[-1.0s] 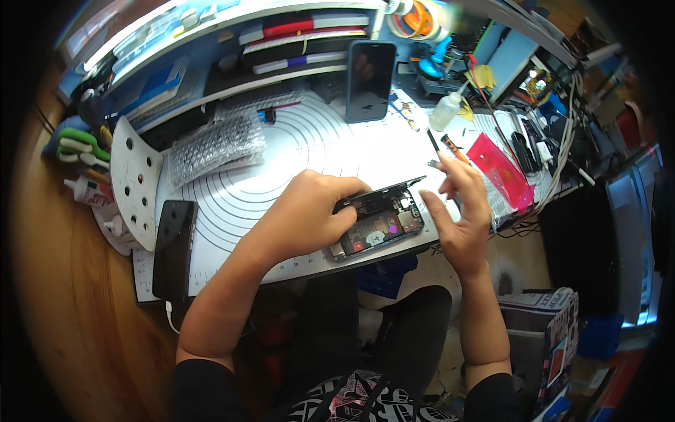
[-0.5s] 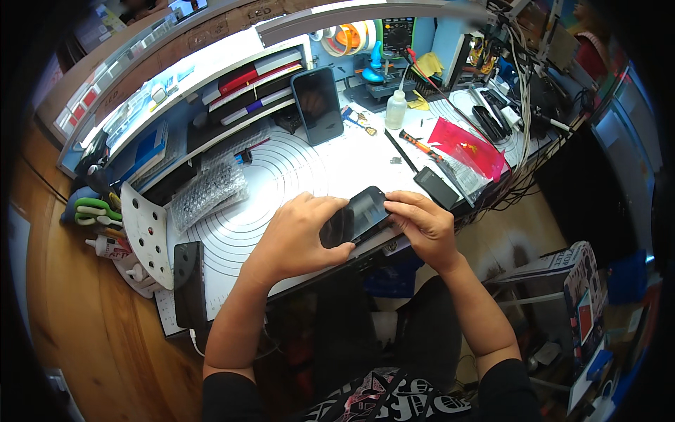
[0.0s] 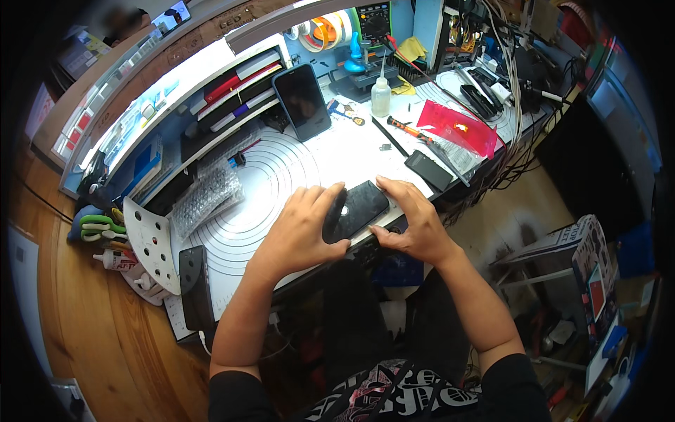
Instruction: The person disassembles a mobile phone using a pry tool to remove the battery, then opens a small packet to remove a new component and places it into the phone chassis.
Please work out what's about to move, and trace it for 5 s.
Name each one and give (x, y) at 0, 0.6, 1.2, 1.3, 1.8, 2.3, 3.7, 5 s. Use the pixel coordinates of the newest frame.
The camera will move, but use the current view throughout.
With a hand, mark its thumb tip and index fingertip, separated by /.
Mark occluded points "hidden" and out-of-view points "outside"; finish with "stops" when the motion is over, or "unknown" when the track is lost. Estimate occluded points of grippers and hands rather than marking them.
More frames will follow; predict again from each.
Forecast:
left hand: (341, 243)/(342, 185) (340, 244)/(343, 178) (322, 208)/(330, 163) (322, 208)/(330, 164) (323, 208)/(331, 164) (320, 209)/(330, 165) (327, 217)/(329, 167) (350, 239)/(343, 175)
right hand: (377, 227)/(380, 177) (375, 228)/(383, 171) (376, 226)/(384, 172) (376, 226)/(384, 172) (377, 226)/(384, 172) (376, 226)/(382, 173) (375, 228)/(379, 177) (402, 174)/(390, 163)

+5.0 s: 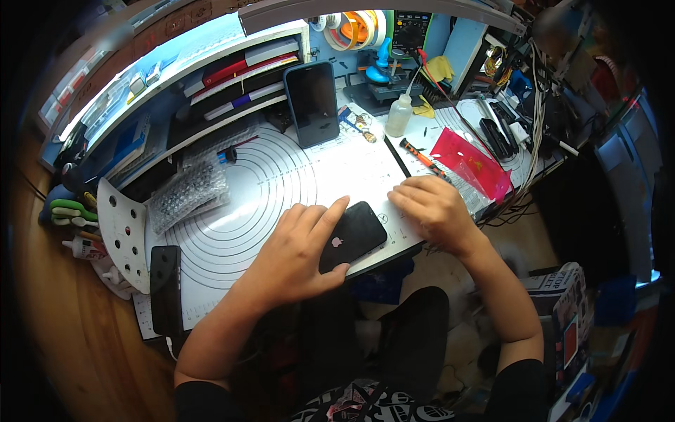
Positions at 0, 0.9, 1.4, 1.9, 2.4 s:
left hand: (339, 267)/(344, 198) (337, 266)/(340, 194) (339, 265)/(339, 189) (330, 251)/(329, 190) (313, 237)/(327, 215)
right hand: (406, 205)/(396, 191) (374, 250)/(376, 215) (378, 242)/(380, 219) (378, 215)/(376, 200) (389, 172)/(387, 157)

